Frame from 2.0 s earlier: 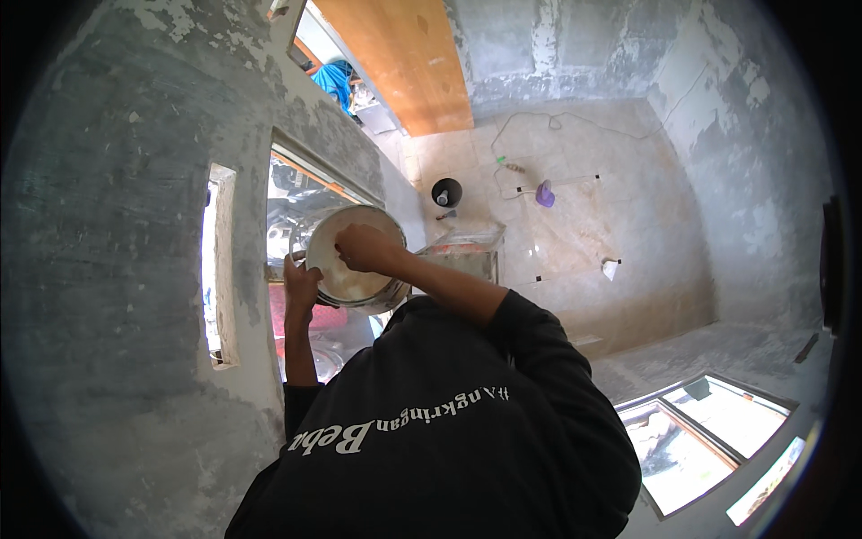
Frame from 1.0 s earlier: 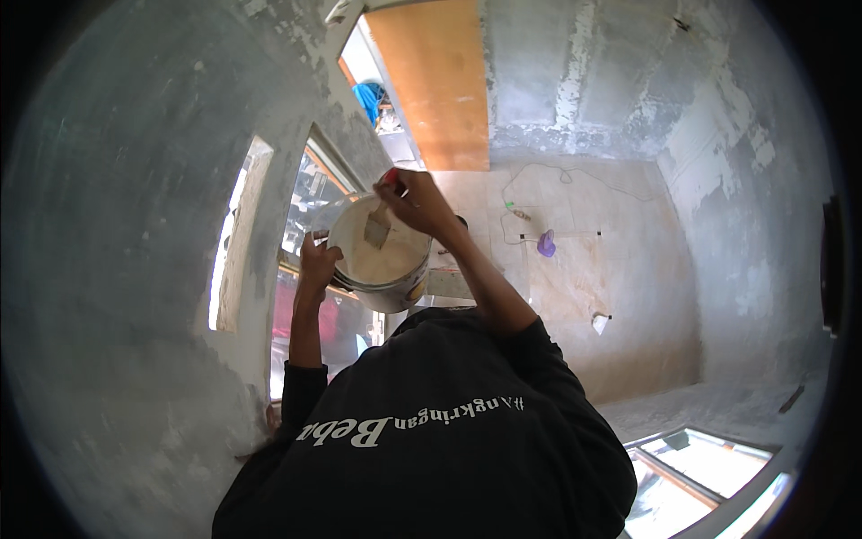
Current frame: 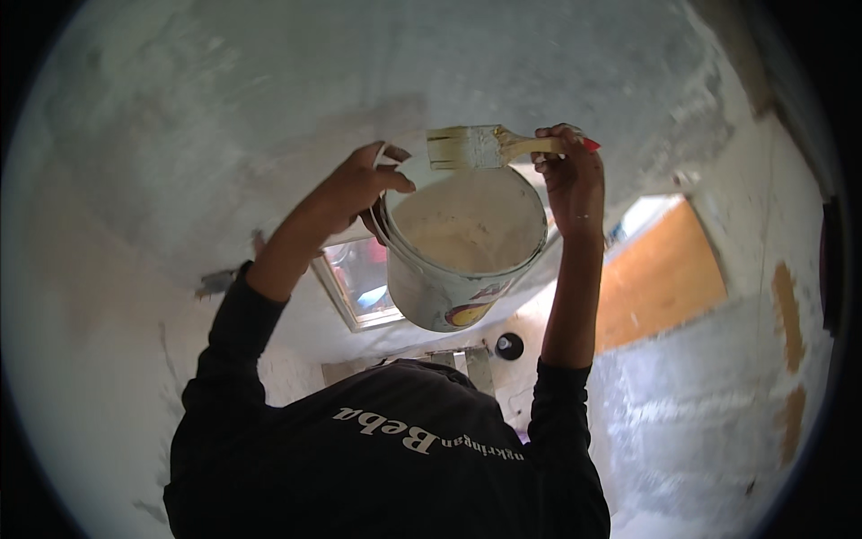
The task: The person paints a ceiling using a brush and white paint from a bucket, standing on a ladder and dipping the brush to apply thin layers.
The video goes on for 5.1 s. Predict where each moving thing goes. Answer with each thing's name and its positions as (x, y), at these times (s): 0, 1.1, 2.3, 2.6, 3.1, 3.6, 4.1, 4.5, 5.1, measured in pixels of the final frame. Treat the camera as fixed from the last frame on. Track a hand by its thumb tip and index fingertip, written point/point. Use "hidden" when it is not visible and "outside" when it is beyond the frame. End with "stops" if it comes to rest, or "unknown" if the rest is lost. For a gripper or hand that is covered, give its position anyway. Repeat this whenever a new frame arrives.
white paint bucket: (461, 243) (335, 205) (317, 198) (329, 199) (332, 186) stops
paintbrush with red-tipped handle: (506, 146) outside outside outside hidden (349, 15) outside outside (361, 45)
left hand: (408, 183)/(402, 161) (270, 190)/(265, 170) (253, 192)/(248, 174) (265, 188)/(262, 168) (250, 191)/(253, 163) (254, 184)/(258, 153) (253, 173)/(260, 147) (247, 175)/(254, 151) (248, 176)/(246, 169)
right hand: (571, 134)/(552, 128) outside outside (377, 26)/(370, 13) unknown

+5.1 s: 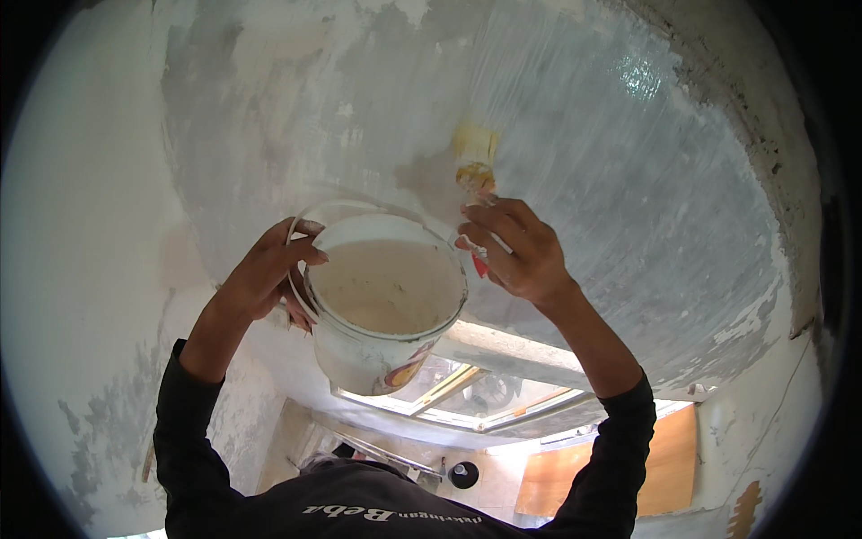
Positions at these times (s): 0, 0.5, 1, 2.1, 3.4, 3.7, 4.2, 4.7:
white paint bucket: (384, 299) (387, 307) (390, 300) (392, 296) (380, 309) (388, 306) (384, 303) (379, 323)
paintbrush with red-tipped handle: (477, 193) (523, 45) (490, 73) (514, 45) (459, 223) (546, 36) (506, 131) (507, 146)
left hand: (319, 253)/(321, 237) (331, 255)/(334, 236) (324, 252)/(328, 234) (329, 250)/(334, 231) (332, 268)/(331, 247) (335, 264)/(336, 242) (334, 261)/(334, 240) (334, 292)/(332, 269)
right hand: (468, 241)/(466, 228) (552, 38)/(542, 25) (498, 112)/(480, 96) (516, 74)/(512, 66) (467, 241)/(461, 233) (580, 31)/(567, 21) (500, 172)/(504, 167) (505, 186)/(542, 157)

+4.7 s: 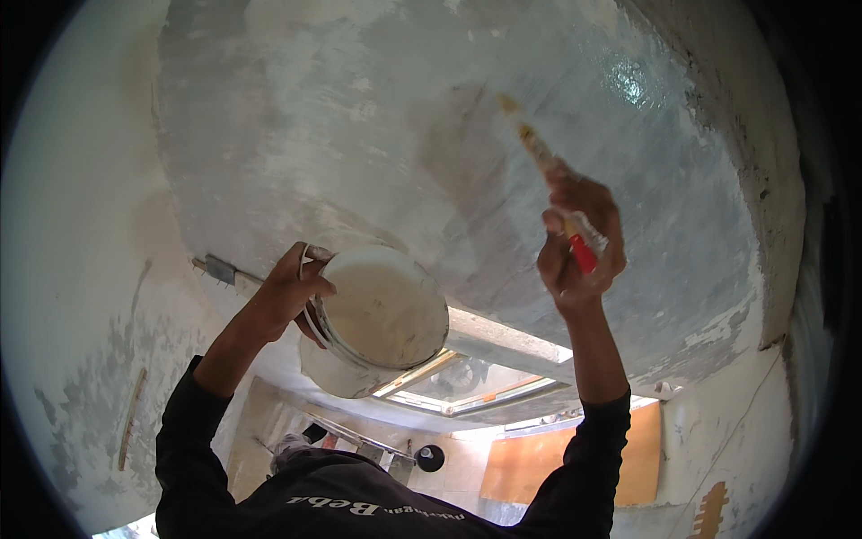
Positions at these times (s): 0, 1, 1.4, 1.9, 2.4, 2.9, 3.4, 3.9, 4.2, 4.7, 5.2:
white paint bucket: (377, 319) (380, 320) (374, 321) (364, 332) (366, 324) (358, 332) (347, 336) (348, 343) stops
paintbrush with red-tipped handle: (544, 164) (512, 179) (452, 247) (472, 235) (497, 189) (463, 270) (418, 301) (462, 255) (450, 268) (425, 297) (444, 277)
left hand: (333, 287)/(328, 260) (332, 298)/(334, 269) (327, 300)/(330, 268) (321, 306)/(327, 277) (321, 301)/(326, 269) (316, 307)/(320, 273) (304, 315)/(298, 267) (308, 323)/(300, 269) (310, 325)/(304, 275) (304, 326)/(306, 283) (305, 327)/(310, 289)
right hand: (532, 201)/(580, 184) (514, 198)/(532, 186) (436, 289)/(450, 278) (472, 254)/(483, 239) (470, 237)/(483, 229) (449, 309)/(463, 295) (419, 323)/(423, 313) (452, 273)/(467, 267) (431, 306)/(443, 298) (426, 314)/(431, 303) (425, 311)/(439, 304)

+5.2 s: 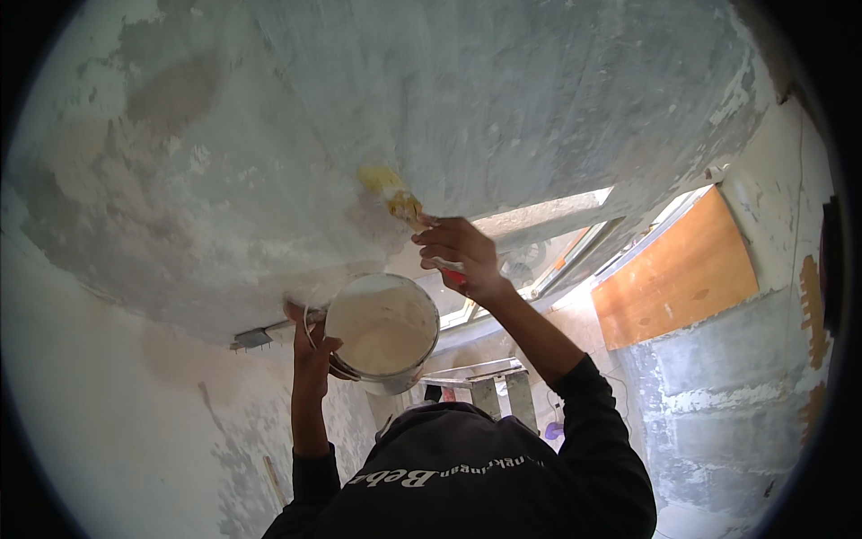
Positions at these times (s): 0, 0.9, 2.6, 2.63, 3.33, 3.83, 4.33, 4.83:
white paint bucket: (381, 333) (380, 345) (385, 356) (385, 357) (380, 349) (375, 344) (384, 338) (385, 337)
paintbrush with red-tipped handle: (412, 218) (409, 206) (421, 231) (422, 229) (411, 255) (410, 272) (431, 237) (428, 284)
left hand: (337, 345)/(320, 307) (340, 362)/(322, 336) (348, 372)/(331, 355) (347, 373)/(331, 355) (342, 363)/(325, 344) (338, 361)/(321, 342) (344, 351)/(330, 328) (346, 345)/(331, 315)
right hand: (420, 264)/(424, 250) (417, 257)/(424, 236) (428, 257)/(430, 257) (429, 260)/(431, 260) (421, 270)/(418, 261) (417, 299)/(414, 292) (436, 273)/(448, 265) (433, 302)/(433, 294)

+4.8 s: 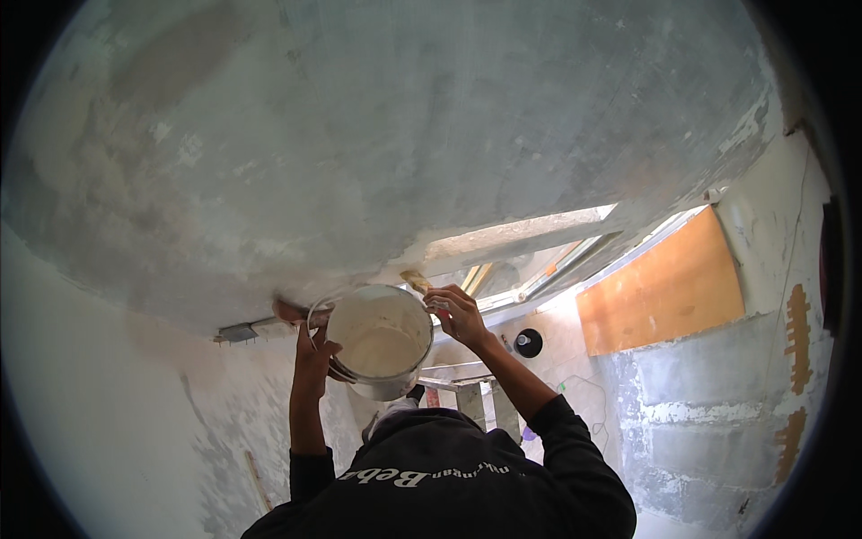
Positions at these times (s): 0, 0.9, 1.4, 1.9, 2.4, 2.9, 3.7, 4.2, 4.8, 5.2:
white paint bucket: (379, 341) (380, 343) (374, 347) (372, 351) (375, 360) (371, 362) (371, 359) (367, 355) (371, 345) (375, 341)
paintbrush with red-tipped handle: (426, 290) (418, 293) (444, 239) (413, 290) (429, 246) (409, 283) (413, 245) (409, 269) (411, 248) (410, 248)
left hand: (337, 348)/(323, 315) (339, 350)/(325, 314) (330, 358)/(317, 331) (329, 363)/(314, 339) (334, 376)/(318, 353) (330, 378)/(313, 356) (331, 375)/(313, 353) (329, 369)/(312, 347) (331, 359)/(315, 332) (331, 352)/(315, 314)
right hand: (430, 309)/(430, 301) (426, 313)/(426, 302) (445, 270)/(458, 264) (421, 308)/(420, 302) (433, 275)/(442, 270) (417, 308)/(415, 302) (418, 291)/(422, 286) (422, 286)/(421, 277) (419, 296)/(421, 286) (417, 274)/(423, 261)

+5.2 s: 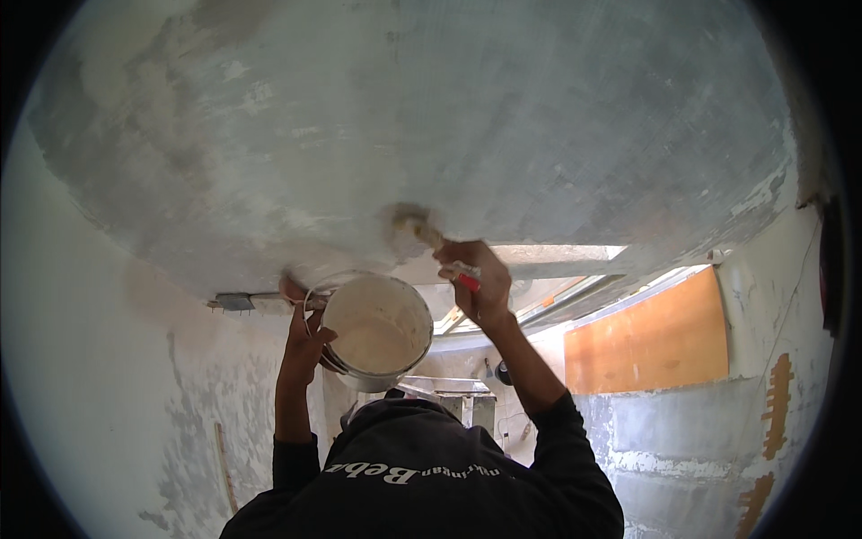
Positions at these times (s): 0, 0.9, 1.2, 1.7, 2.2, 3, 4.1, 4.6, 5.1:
white paint bucket: (377, 333) (378, 332) (375, 334) (368, 344) (362, 348) (361, 352) (442, 353) (464, 395) (461, 410)
paintbrush with red-tipped handle: (436, 245) (447, 240) (421, 228) (427, 243) (415, 273) (425, 263) (464, 351) (490, 398) (486, 412)
left hand: (331, 336)/(321, 296) (332, 334)/(320, 291) (330, 337)/(318, 298) (323, 347)/(312, 315) (318, 351)/(308, 324) (319, 353)/(308, 329) (408, 347)/(414, 316) (442, 383)/(447, 356) (441, 399)/(451, 374)
right hand: (437, 272)/(447, 260) (435, 289)/(447, 278) (415, 284)/(409, 276) (431, 282)/(431, 268) (414, 309)/(408, 302) (430, 280)/(428, 272) (469, 358)/(473, 346) (492, 397)/(492, 396) (488, 414)/(491, 413)

